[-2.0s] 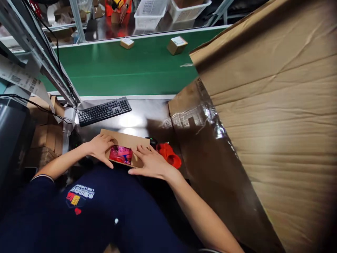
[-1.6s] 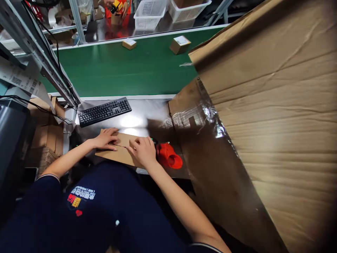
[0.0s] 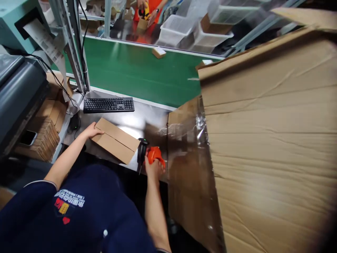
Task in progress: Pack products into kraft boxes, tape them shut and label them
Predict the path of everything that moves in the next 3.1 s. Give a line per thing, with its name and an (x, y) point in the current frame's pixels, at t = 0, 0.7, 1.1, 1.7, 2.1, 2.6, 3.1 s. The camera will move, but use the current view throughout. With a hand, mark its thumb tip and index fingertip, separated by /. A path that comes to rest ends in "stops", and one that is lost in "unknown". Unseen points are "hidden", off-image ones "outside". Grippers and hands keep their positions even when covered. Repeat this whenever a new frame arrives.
small kraft box: (115, 141) (110, 150) (106, 144) (107, 145) (107, 145) (108, 142) (103, 135)
orange tape dispenser: (155, 156) (116, 143) (118, 148) (116, 143) (110, 134) (115, 139) (112, 137)
used-up tape roll core: hidden (112, 151) (113, 154) (113, 150) (107, 140) (108, 142) (109, 143)
left hand: (105, 132)/(99, 128) (108, 137)/(108, 129) (107, 125)/(105, 123) (105, 121)/(104, 123) (101, 120)/(99, 122) (108, 134)/(107, 136) (102, 127)/(108, 130)
right hand: (148, 155)/(152, 159) (115, 146)/(117, 151) (115, 152)/(118, 158) (112, 144)/(117, 152) (106, 132)/(112, 143) (110, 139)/(117, 148) (108, 134)/(113, 145)

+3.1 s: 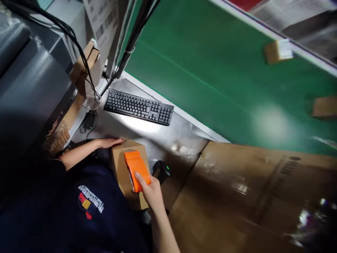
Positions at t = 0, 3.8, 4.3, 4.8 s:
small kraft box: (129, 173) (139, 156) (140, 151) (140, 151)
orange tape dispenser: (137, 170) (168, 252) (166, 241) (163, 227)
used-up tape roll core: (132, 180) (150, 235) hidden hidden
left hand: (123, 140)/(127, 141) (141, 150)/(131, 136) (138, 208)/(132, 197) (133, 170)/(124, 168)
right hand: (135, 171)/(136, 180) (158, 238)/(151, 231) unknown

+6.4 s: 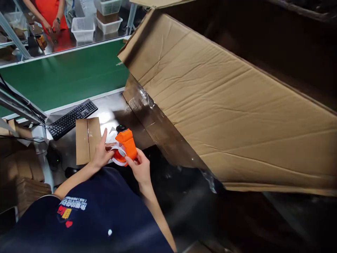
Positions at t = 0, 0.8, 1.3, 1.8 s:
orange tape dispenser: (125, 146) (111, 145) (118, 155) (117, 143)
used-up tape roll core: (118, 154) (104, 158) (95, 161) (95, 144)
right hand: (125, 155)/(129, 146) (118, 144)/(118, 145) (127, 159)/(123, 156) (113, 146)/(114, 145)

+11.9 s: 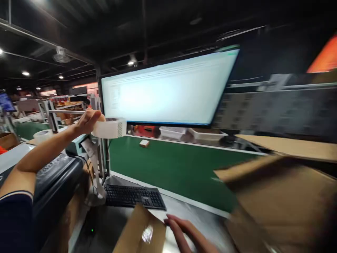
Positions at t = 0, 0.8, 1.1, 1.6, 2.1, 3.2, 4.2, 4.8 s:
full clear tape roll: (110, 128) outside outside outside outside outside outside outside
left hand: (99, 110)/(99, 126) outside outside outside outside (133, 218)/outside (137, 238)/outside (138, 241)/outside
right hand: (175, 222)/(169, 215) outside outside outside outside outside outside outside

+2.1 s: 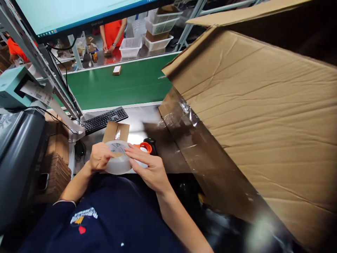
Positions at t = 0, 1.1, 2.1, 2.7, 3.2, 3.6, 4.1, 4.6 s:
full clear tape roll: (118, 157) (118, 160) (115, 167) (118, 155) (121, 156) (121, 160) (124, 166) (134, 159)
left hand: (108, 155)/(116, 160) (105, 132)/(111, 156) (111, 141)/(114, 162) (111, 143)/(113, 157) unknown
right hand: (128, 159)/(124, 152) (128, 164)/(123, 148) (125, 174)/(121, 164) (136, 163)/(132, 161) (139, 158)/(139, 165) (151, 162)/(152, 160) (129, 184)/(127, 160) (127, 170)/(128, 160)

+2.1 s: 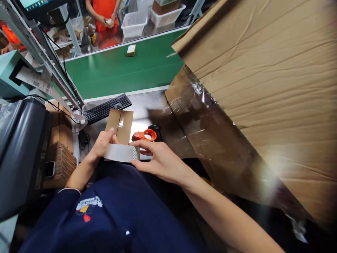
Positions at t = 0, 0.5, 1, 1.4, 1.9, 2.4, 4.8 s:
orange tape dispenser: (144, 136) (144, 136) (144, 136) (144, 136) (144, 136) (144, 136) (130, 160)
full clear tape roll: (121, 153) (123, 141) (126, 143) (126, 147) (129, 152) (139, 144) (129, 156)
right hand: (131, 159)/(127, 149) (142, 148)/(138, 147) (146, 144)/(145, 150) (160, 145)/(160, 144) (135, 169)/(133, 146) (132, 156)/(133, 146) (123, 166)/(129, 151)

